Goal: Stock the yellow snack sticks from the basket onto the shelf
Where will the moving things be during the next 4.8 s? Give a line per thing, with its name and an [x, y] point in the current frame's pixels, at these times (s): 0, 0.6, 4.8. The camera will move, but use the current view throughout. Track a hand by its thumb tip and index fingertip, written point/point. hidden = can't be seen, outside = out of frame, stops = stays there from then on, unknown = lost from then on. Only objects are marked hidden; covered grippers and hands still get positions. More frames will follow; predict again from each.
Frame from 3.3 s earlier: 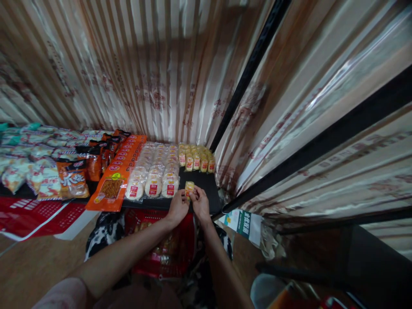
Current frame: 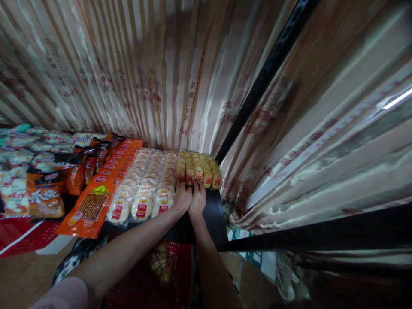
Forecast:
right hand: [192, 190]/[190, 181] [187, 190]/[187, 182] [140, 268]/[140, 254]

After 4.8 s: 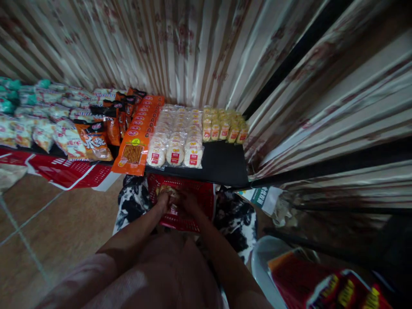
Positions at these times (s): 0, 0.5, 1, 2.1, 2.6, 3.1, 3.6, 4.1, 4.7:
yellow snack stick packet: hidden [174, 196] [179, 198] [190, 196] [195, 198] [200, 204] [203, 191] [212, 175] [219, 156]
left hand: [173, 192]/[171, 190] [170, 193]/[171, 193] [175, 191]/[177, 194] [182, 191]/[182, 185] [185, 193]/[186, 193] [199, 204]/[194, 200] [203, 193]/[200, 191] [208, 178]/[209, 175] [217, 166]/[218, 157]
right hand: [176, 199]/[174, 192] [179, 205]/[177, 194] [184, 202]/[181, 195] [195, 205]/[192, 204] [206, 196]/[202, 195] [204, 191]/[203, 193] [210, 186]/[209, 180] [216, 180]/[214, 177] [222, 161]/[221, 158]

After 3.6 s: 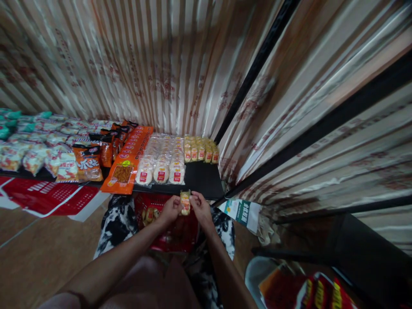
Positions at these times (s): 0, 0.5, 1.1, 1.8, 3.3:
yellow snack stick packet: [185, 203] [192, 190] [196, 175] [200, 165] [200, 161]
left hand: [185, 205]/[183, 203] [189, 191]/[190, 189] [196, 181]/[196, 174] unknown
right hand: [190, 197]/[190, 194] [195, 192]/[194, 191] [200, 177]/[200, 174] [206, 166]/[204, 164] [206, 165]/[205, 160]

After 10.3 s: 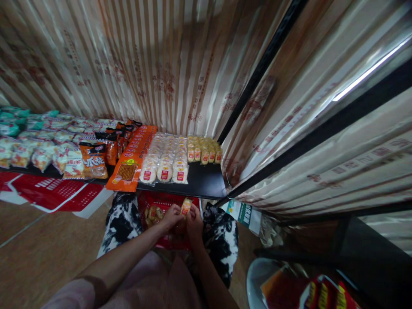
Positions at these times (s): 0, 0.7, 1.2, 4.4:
yellow snack stick packet: [186, 208] [196, 197] [200, 186] [201, 156]
left hand: [185, 217]/[180, 211] [190, 205]/[192, 201] [195, 194]/[197, 191] [203, 165]/[204, 160]
right hand: [188, 212]/[189, 204] [199, 201]/[199, 194] [201, 191]/[204, 184] [201, 168]/[201, 160]

